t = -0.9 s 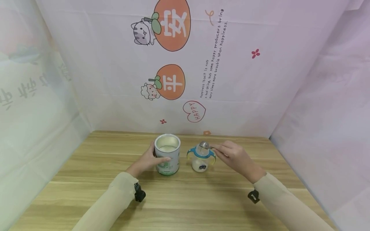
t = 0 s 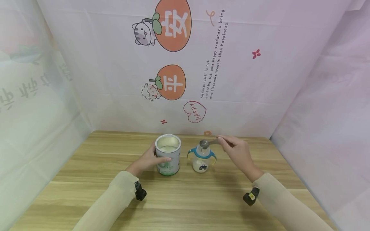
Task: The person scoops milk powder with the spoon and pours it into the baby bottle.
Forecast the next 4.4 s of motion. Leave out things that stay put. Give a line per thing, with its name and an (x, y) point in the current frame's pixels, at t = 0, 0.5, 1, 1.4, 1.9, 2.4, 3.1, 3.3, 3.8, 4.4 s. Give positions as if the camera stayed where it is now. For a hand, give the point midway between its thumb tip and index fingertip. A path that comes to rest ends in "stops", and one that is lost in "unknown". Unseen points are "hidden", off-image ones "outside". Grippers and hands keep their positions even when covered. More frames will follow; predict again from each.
metal measuring spoon: (210, 142) (211, 141) (207, 140) (198, 139) (188, 137) (177, 141) (175, 145) (174, 145) stops
right hand: (222, 139) (225, 136) (222, 135) (212, 134) (200, 131) (187, 133) (179, 138) (177, 139) (175, 141) (174, 147)

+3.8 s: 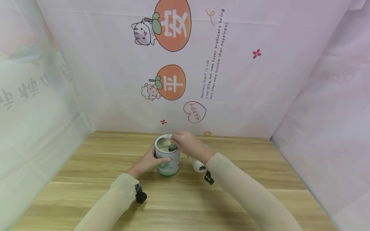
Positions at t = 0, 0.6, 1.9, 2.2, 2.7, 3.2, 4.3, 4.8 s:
metal measuring spoon: (173, 146) (173, 148) (173, 145) (175, 142) (172, 142) (174, 139) (177, 137) (181, 134)
right hand: (174, 141) (173, 147) (180, 137) (183, 136) (183, 135) (184, 132) (188, 130) (193, 127)

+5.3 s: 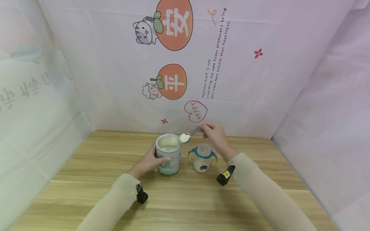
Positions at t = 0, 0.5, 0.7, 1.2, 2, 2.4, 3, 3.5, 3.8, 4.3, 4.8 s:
metal measuring spoon: (191, 133) (203, 134) (208, 136) (213, 138) (211, 143) (209, 145) (209, 147) (206, 149) (207, 150) (210, 149) (212, 146)
right hand: (203, 126) (215, 127) (220, 129) (225, 131) (220, 136) (216, 139) (214, 145) (211, 152) (213, 154) (217, 152) (223, 144)

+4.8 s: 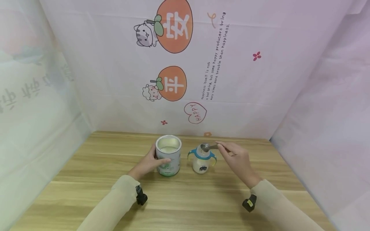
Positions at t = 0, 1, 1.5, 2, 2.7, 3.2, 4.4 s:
metal measuring spoon: (211, 147) (206, 141) (196, 138) (184, 136) (176, 142) (173, 143) (167, 148)
right hand: (222, 145) (220, 134) (210, 131) (196, 129) (182, 135) (177, 138) (168, 145)

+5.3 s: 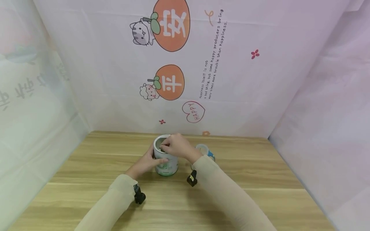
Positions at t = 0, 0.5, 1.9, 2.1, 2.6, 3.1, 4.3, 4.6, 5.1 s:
metal measuring spoon: (162, 150) (163, 149) (166, 146) (168, 145) (171, 143) stops
right hand: (164, 149) (164, 148) (172, 137) (175, 136) (180, 134) (180, 133) (182, 133) stops

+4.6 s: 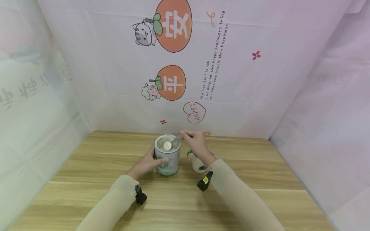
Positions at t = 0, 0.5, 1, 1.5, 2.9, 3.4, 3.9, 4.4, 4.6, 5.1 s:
metal measuring spoon: (174, 141) (174, 141) (177, 137) (183, 134) (210, 136) (212, 140) (210, 143) (208, 146) stops
right hand: (184, 133) (185, 132) (188, 129) (195, 127) (222, 129) (222, 133) (218, 135) (216, 140) (214, 143) (211, 148)

